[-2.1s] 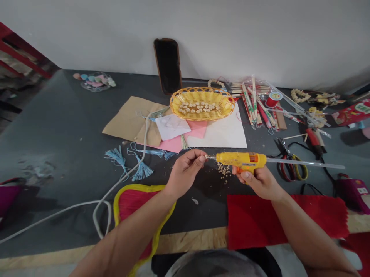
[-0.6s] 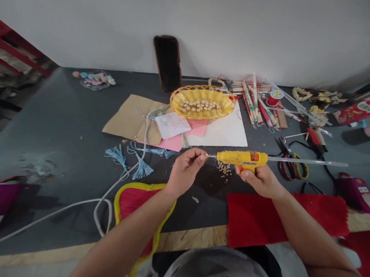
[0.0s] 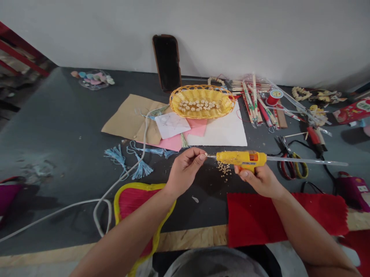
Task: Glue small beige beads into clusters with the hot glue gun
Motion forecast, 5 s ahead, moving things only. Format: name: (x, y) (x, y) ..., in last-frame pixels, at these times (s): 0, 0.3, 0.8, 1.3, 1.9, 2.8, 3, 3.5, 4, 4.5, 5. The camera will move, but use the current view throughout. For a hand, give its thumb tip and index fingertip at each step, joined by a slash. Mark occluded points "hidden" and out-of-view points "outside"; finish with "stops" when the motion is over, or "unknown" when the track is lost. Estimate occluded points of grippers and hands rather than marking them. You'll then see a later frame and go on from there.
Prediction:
yellow hot glue gun: (243, 159) (244, 159) (241, 130) stops
small beige bead cluster: (206, 154) (206, 154) (208, 156) (211, 158) (218, 166) (220, 169) (221, 171) stops
single beige bead: hidden hidden hidden (227, 180) (221, 171) hidden hidden hidden hidden hidden hidden
left hand: (205, 154)/(206, 159) (205, 154)/(205, 158) (207, 156)/(207, 158) (210, 158)/(210, 160) (218, 167)/(216, 170) (219, 169)/(218, 174) (221, 172)/(217, 176) (222, 171)/(221, 174) stops
right hand: (241, 170)/(239, 175) (245, 168)/(237, 172) (244, 134)/(243, 133) (228, 181)/(230, 181) (223, 172)/(221, 175) (221, 174)/(219, 168) (223, 173)/(220, 172) (223, 175)/(218, 169) (226, 173)/(223, 175) (225, 173)/(223, 174) (225, 174)/(221, 172)

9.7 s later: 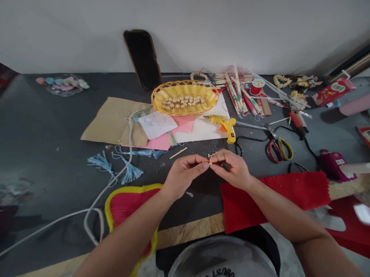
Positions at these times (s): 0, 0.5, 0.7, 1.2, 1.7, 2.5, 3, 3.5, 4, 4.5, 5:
small beige bead cluster: (210, 163) (210, 165) (210, 166) (210, 165) (220, 157) (214, 164) stops
left hand: (210, 165)/(209, 164) (210, 164)/(210, 167) (209, 164)/(208, 169) (209, 165)/(210, 163) (205, 161)/(201, 166) (208, 169)/(206, 171) (206, 168)/(200, 171) (198, 161)/(195, 165) (193, 167)/(188, 164) (200, 158)/(200, 164) (208, 168)/(201, 161)
right hand: (212, 165)/(210, 164) (212, 166)/(210, 166) (211, 167)/(210, 167) (212, 167)/(211, 165) (220, 160)/(220, 157) (216, 167)/(215, 164) stops

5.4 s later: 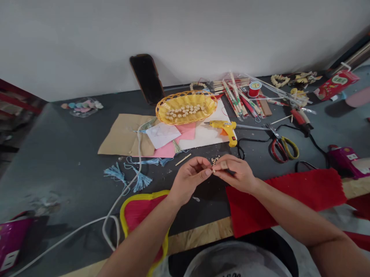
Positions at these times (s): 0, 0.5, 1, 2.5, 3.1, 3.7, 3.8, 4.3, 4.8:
small beige bead cluster: (213, 170) (213, 170) (212, 169) (214, 170) (214, 170) (209, 167) (207, 165) (211, 170) (213, 170)
left hand: (213, 171)/(209, 166) (213, 171)/(212, 170) (212, 170)/(213, 173) (215, 171)/(215, 173) (213, 171)/(214, 173) (211, 169)/(211, 169) (208, 167)/(209, 167) (212, 171)/(212, 171) (211, 172)/(212, 169)
right hand: (216, 173)/(213, 171) (216, 171)/(215, 172) (216, 171)/(215, 172) (215, 173)/(214, 171) (215, 173)/(213, 170) (221, 166)/(216, 164) (225, 160)/(219, 159) (220, 168)/(214, 165) (218, 170)/(218, 174)

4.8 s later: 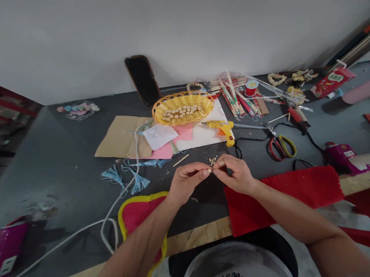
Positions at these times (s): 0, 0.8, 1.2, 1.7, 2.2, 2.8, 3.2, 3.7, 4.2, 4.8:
small beige bead cluster: (210, 170) (211, 169) (205, 164) (211, 171) (211, 170) (210, 170) (211, 170) (210, 170) (210, 170) (195, 157)
left hand: (209, 172)/(210, 169) (211, 172)/(211, 169) (205, 167)/(206, 165) (210, 173)/(210, 174) (210, 172)/(212, 174) (210, 170)/(211, 176) (213, 173)/(213, 176) (211, 170)/(213, 174) (211, 171)/(212, 172) (196, 158)/(195, 159)
right hand: (215, 170)/(216, 174) (216, 169)/(213, 172) (219, 167)/(219, 171) (214, 174)/(209, 169) (213, 172)/(210, 171) (213, 173)/(211, 171) (213, 173)/(212, 171) (214, 172)/(210, 169) (213, 173)/(210, 171) (238, 145)/(231, 141)

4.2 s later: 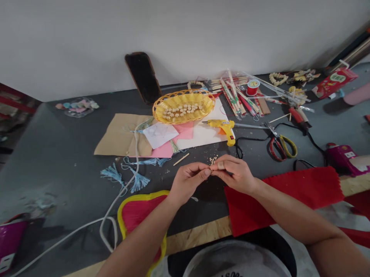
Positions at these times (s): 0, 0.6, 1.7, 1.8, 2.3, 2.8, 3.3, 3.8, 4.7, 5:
yellow hot glue gun: (224, 127) (224, 127) (224, 127) (224, 127) (224, 128) (240, 127) (237, 141) (229, 149) stops
small beige bead cluster: (210, 169) (196, 156) (198, 161) (197, 160) stops
left hand: (212, 171)/(213, 171) (197, 158)/(196, 158) (199, 164)/(200, 163) (197, 162)/(199, 161) (196, 160)/(198, 161) (198, 162)/(200, 162) (198, 159)/(199, 162) stops
right hand: (214, 172)/(211, 170) (239, 145)/(233, 141) (232, 142)/(231, 145) (237, 135)/(242, 139) (228, 135)/(235, 128) (246, 132)/(243, 133) (242, 154)/(235, 151) (238, 157)/(227, 162) stops

